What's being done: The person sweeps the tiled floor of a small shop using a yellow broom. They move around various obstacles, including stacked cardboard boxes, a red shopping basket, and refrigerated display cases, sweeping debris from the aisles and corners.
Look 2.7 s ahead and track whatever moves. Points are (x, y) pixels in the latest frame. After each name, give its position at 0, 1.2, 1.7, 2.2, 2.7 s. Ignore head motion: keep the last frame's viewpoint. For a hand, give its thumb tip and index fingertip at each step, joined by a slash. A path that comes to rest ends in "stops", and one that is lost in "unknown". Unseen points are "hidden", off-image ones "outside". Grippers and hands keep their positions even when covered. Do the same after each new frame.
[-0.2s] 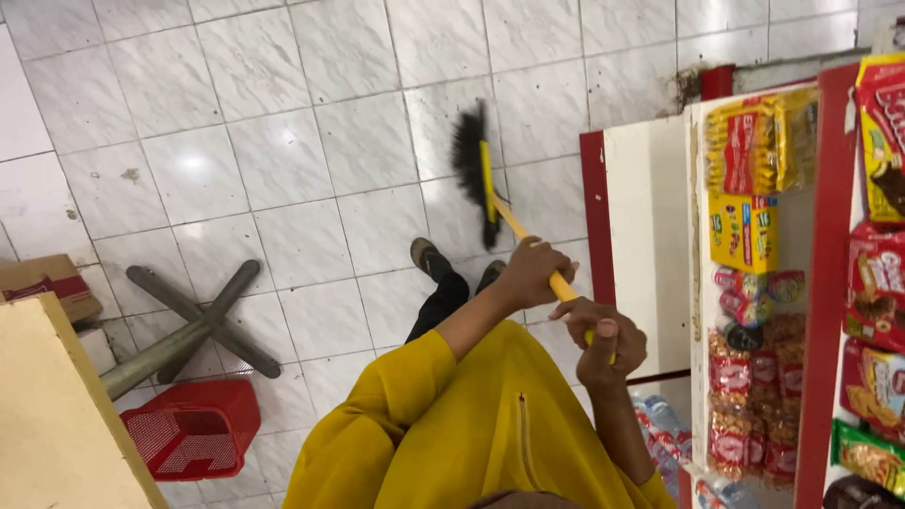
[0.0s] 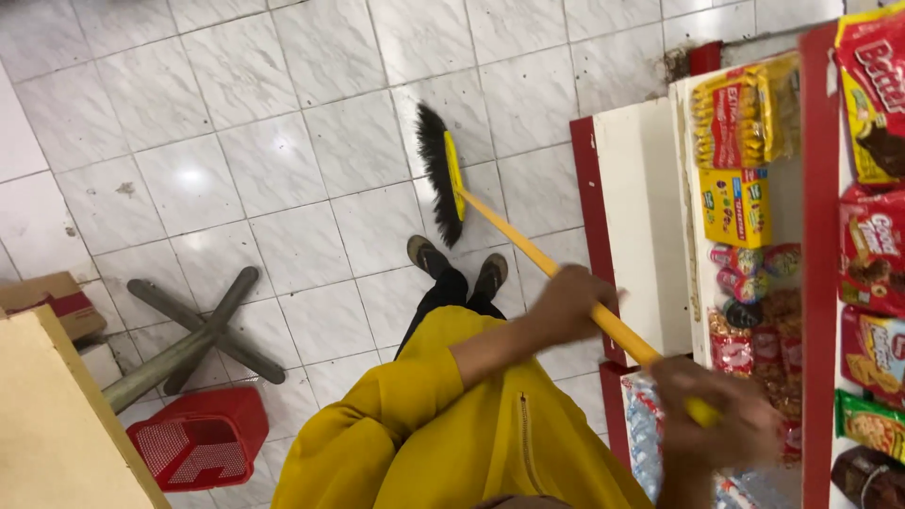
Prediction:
yellow broom with black bristles: (509, 232) (414, 186) (393, 174) (334, 152) (461, 79)
left hand: (602, 322)/(601, 315) (475, 224)/(477, 223) (531, 204)/(523, 210) (432, 175)/(431, 163) (629, 74)/(643, 13)
right hand: (681, 367)/(676, 387) (510, 239)/(481, 247) (648, 229)/(611, 239) (441, 153)/(425, 162) (795, 88)/(825, 69)

